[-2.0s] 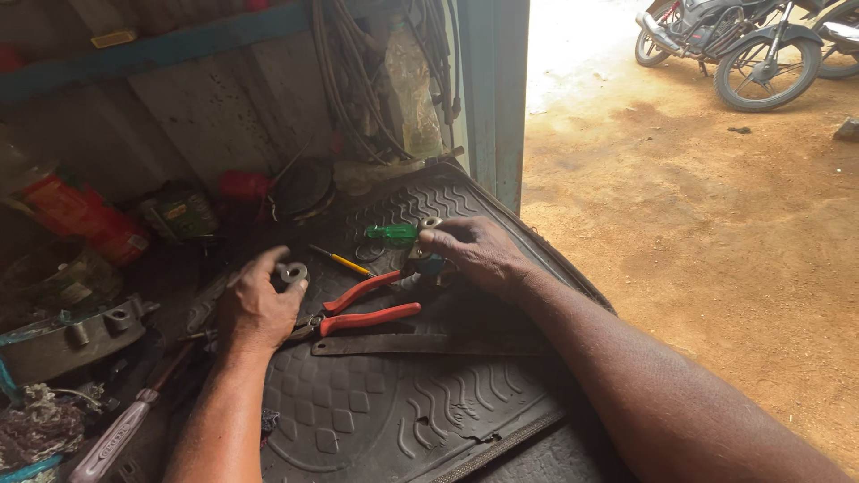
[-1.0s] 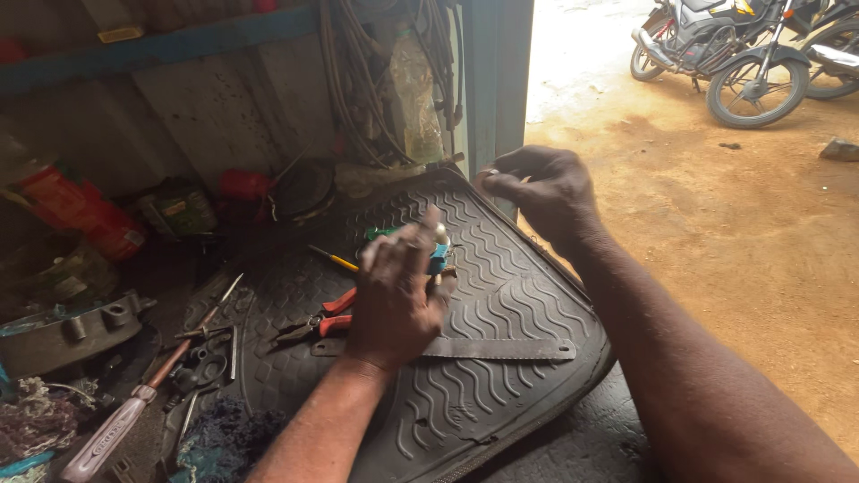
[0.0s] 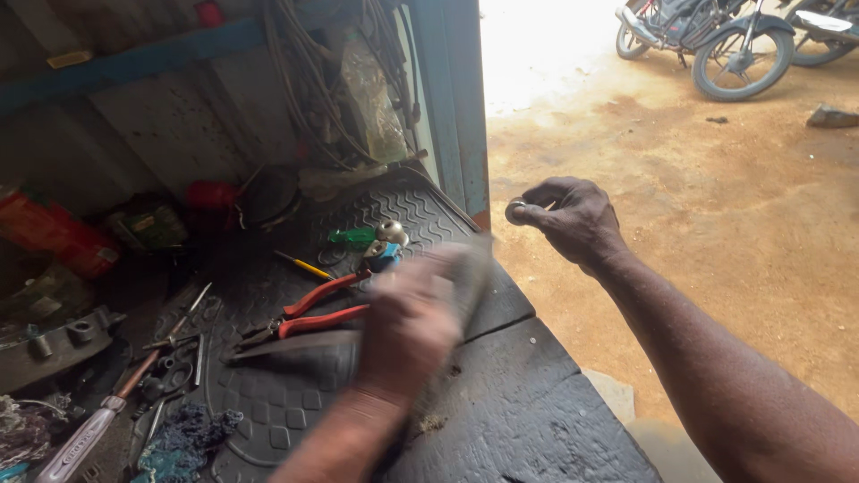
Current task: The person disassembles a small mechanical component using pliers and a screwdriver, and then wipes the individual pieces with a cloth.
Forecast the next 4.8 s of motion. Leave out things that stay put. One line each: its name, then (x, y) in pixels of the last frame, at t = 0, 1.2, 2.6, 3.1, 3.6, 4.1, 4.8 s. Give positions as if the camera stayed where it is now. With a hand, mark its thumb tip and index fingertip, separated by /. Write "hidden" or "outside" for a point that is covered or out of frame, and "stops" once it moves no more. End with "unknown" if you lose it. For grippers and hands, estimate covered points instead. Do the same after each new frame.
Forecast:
small ribbed metal ring: (517, 209) (481, 263) (497, 229) (486, 255) (488, 243) (475, 246) (452, 262)
black rubber mat: (369, 322) (356, 293) (363, 283) (347, 292) (358, 284) (351, 281) (362, 285)
left hand: (439, 279)/(454, 262) (300, 284)/(303, 268) (296, 282)/(298, 266) (296, 287)/(299, 269) (291, 280)/(299, 267) (286, 281)/(294, 265) (304, 266)/(308, 255)
right hand: (513, 212)/(517, 207) (483, 238)/(493, 229) (482, 233)/(486, 229) (495, 254)/(497, 255) (486, 242)/(491, 253) (476, 245)/(487, 240) (452, 242)/(446, 217)

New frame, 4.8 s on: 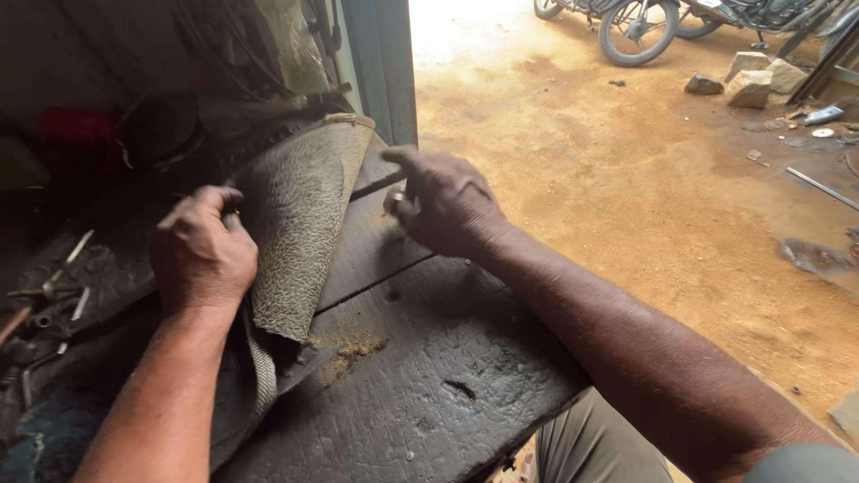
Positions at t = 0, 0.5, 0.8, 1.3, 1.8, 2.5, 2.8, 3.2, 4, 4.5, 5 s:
dark metal bushing: (230, 211) (288, 210) (321, 209) (374, 208) (364, 201) (366, 203) (376, 198) (378, 201) (361, 203) stops
small ribbed metal ring: (396, 201) (392, 213) (390, 220) (418, 190) (414, 193) (420, 178) (427, 173) (425, 158) (415, 153) (413, 174) (419, 174)
black rubber mat: (298, 228) (290, 230) (308, 226) (274, 203) (268, 196) (262, 205) (273, 199) (273, 204) (256, 204) stops
left hand: (228, 208)/(232, 196) (266, 175)/(251, 142) (353, 124)/(379, 128) (380, 208)/(389, 203) (369, 209)/(385, 186) (371, 214)/(386, 191) (378, 207)/(393, 186) (381, 211)/(397, 190) (357, 214)/(377, 191) (366, 213)/(379, 191) (373, 214)/(381, 189)
right hand: (396, 180)/(389, 154) (376, 211)/(311, 200) (395, 223)/(368, 207) (415, 186)/(420, 186) (413, 194)/(416, 185) (422, 180)/(422, 178) (415, 161)/(423, 157) (408, 148)/(413, 140) (401, 162)/(391, 151) (405, 156)/(397, 151) (423, 176)/(420, 159)

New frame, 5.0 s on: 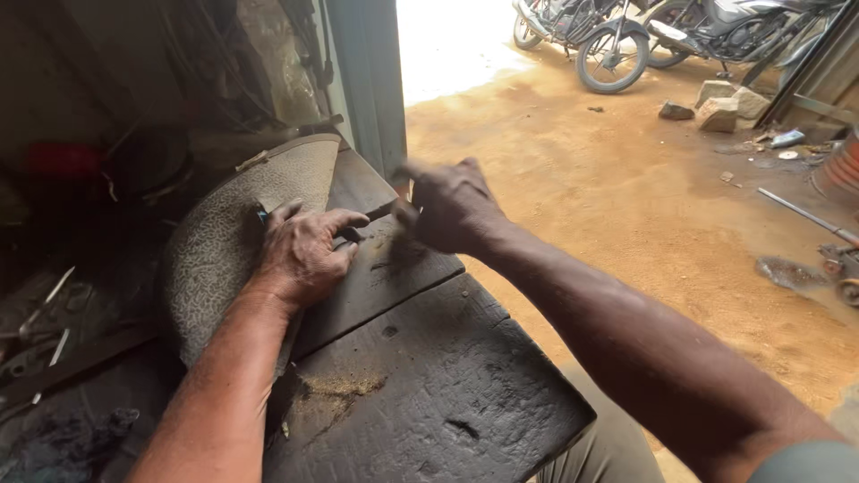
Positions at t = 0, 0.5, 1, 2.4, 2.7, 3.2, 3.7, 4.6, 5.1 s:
small ribbed metal ring: (404, 205) (417, 187) hidden (439, 225) (436, 216) (432, 238) (434, 268) (425, 295) (439, 243)
black rubber mat: (235, 239) (241, 233) (236, 237) (229, 244) (226, 246) (225, 248) stops
right hand: (408, 207)/(405, 190) (404, 190)/(406, 166) (396, 216)/(382, 209) (437, 228)/(439, 233) (433, 229)/(432, 197) (436, 240)/(435, 203) (449, 276)/(422, 253) (425, 294)/(436, 279) (431, 221)/(459, 183)

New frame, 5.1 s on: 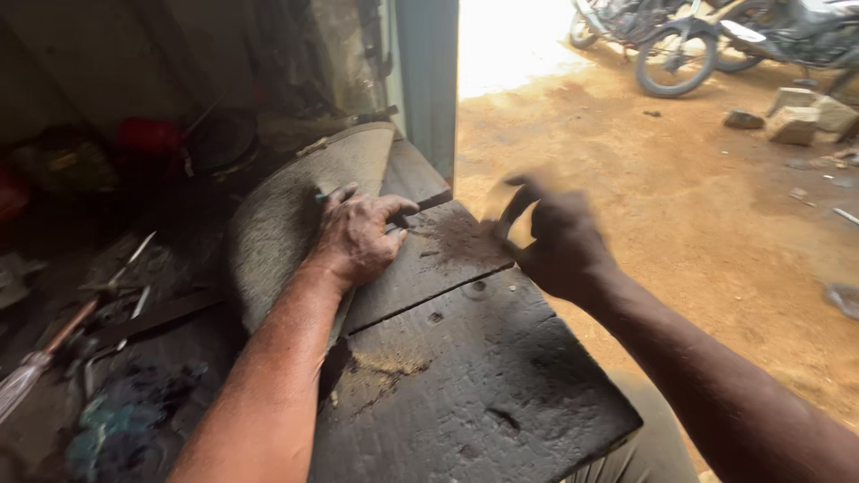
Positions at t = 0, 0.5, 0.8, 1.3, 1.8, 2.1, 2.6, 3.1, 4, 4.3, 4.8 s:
dark metal bushing: (396, 221) (390, 223) (391, 224) (393, 220) (395, 215) (396, 217) (396, 214) (393, 216) (398, 201) (393, 205) (393, 208)
small ribbed metal ring: (499, 233) (486, 238) (489, 260) (488, 253) (487, 238) (487, 224) (490, 252) (484, 245) (475, 175) (458, 182) (470, 138)
black rubber mat: (291, 224) (285, 225) (283, 224) (284, 219) (288, 212) (289, 213) (292, 209) (286, 212) (289, 197) (290, 207) (290, 208)
left hand: (401, 232)/(417, 213) (394, 234)/(411, 213) (399, 233)/(411, 212) (402, 229)/(414, 208) (405, 225)/(415, 205) (405, 227)/(415, 206) (409, 225)/(417, 202) (403, 226)/(415, 208) (407, 212)/(417, 193) (400, 216)/(411, 197) (398, 221)/(412, 206)
right hand: (495, 211)/(527, 176) (489, 217)/(501, 182) (484, 249)/(487, 225) (494, 259)/(481, 247) (479, 260)/(475, 247) (480, 235)/(482, 190) (482, 241)/(487, 192) (481, 250)/(498, 243) (465, 183)/(470, 175) (449, 177)/(461, 141) (471, 126)/(488, 113)

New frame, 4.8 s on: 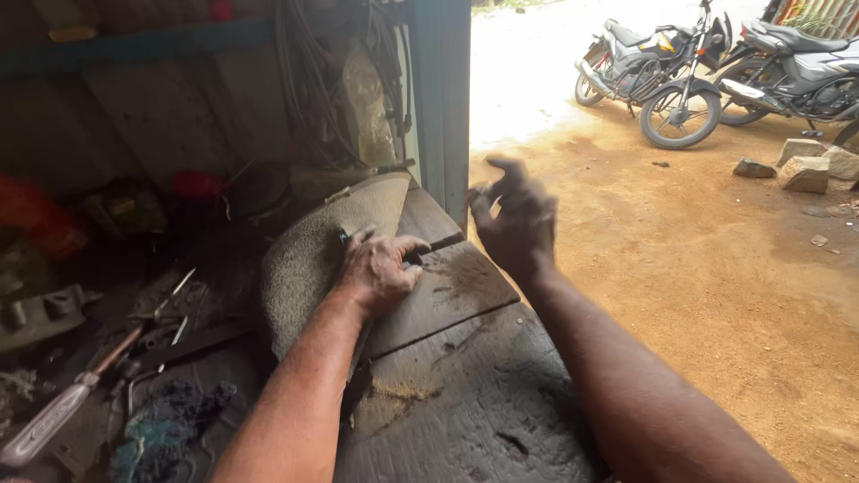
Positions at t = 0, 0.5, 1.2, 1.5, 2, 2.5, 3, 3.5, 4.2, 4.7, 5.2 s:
dark metal bushing: (411, 258) (413, 261) (408, 250) (411, 247) (423, 265) hidden hidden hidden hidden (354, 229) (359, 230)
small ribbed metal ring: (479, 195) (473, 200) (435, 239) (435, 241) (443, 267) (456, 269) (470, 270) (485, 272) (444, 252) (371, 219) (378, 219)
black rubber mat: (318, 260) (320, 260) (321, 261) (322, 261) (324, 261) (329, 282) (318, 301) (306, 309) (314, 316) (318, 277) (304, 269)
dark blue-green rag: (168, 429) (168, 429) (168, 429) (168, 429) (168, 429) (168, 429) (168, 429) (168, 429) (233, 272) (477, 289) (525, 238)
left hand: (416, 270)/(428, 255) (420, 270)/(429, 253) (442, 252)/(427, 249) (437, 253)/(426, 246) (443, 276)/(430, 268) (472, 281)/(456, 230) (490, 275)/(464, 238) (496, 279)/(467, 252) (440, 255)/(430, 244) (380, 226)/(369, 225) (386, 230)/(367, 225)
right hand: (480, 184)/(495, 173) (466, 203)/(469, 186) (437, 254)/(438, 209) (465, 244)/(452, 208) (446, 247)/(463, 245) (312, 266)/(310, 228) (345, 279)/(344, 262) (330, 305)/(341, 299) (258, 255)/(239, 249) (472, 311)/(442, 281) (525, 242)/(511, 250)

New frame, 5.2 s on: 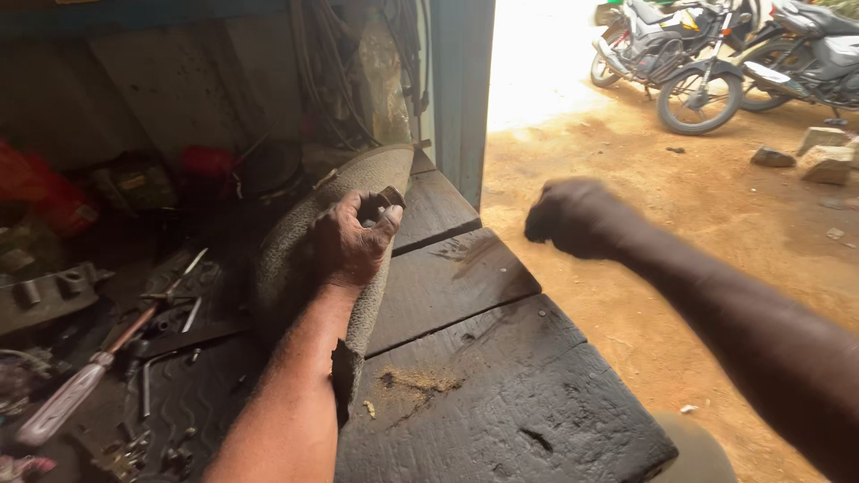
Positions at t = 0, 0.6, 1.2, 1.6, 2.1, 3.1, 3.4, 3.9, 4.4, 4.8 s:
dark metal bushing: (372, 209) (389, 218) (393, 221) (390, 223) (387, 225) (387, 223) (388, 221) (400, 223) (410, 236) (396, 224)
small ribbed metal ring: (392, 199) (408, 209) (412, 217) (410, 218) (407, 220) (407, 216) (409, 216) (419, 222) (431, 234) (417, 222)
black rubber mat: (315, 248) (317, 251) (305, 247) (304, 249) (299, 252) (300, 252) (298, 252) (306, 241) (302, 244) (299, 248)
dark blue-green rag: (540, 221) (502, 233) (535, 250) (521, 270) (474, 275) (428, 286) (532, 239) (488, 287) (499, 292) (432, 304)
left hand: (399, 210)/(380, 205) (415, 220)/(394, 217) (416, 231)/(399, 223) (415, 228)/(397, 221) (411, 228)/(394, 221) (412, 227)/(393, 213) (412, 225)/(394, 215) (420, 231)/(404, 222) (430, 246)/(418, 236) (416, 235)/(401, 222)
right hand: (542, 225)/(526, 233) (495, 239)/(495, 240) (525, 260)/(519, 266) (527, 278)/(505, 284) (478, 288)/(449, 287) (440, 279)/(413, 284) (525, 242)/(509, 252) (486, 303)/(452, 294) (507, 289)/(475, 298) (425, 301)/(417, 295)

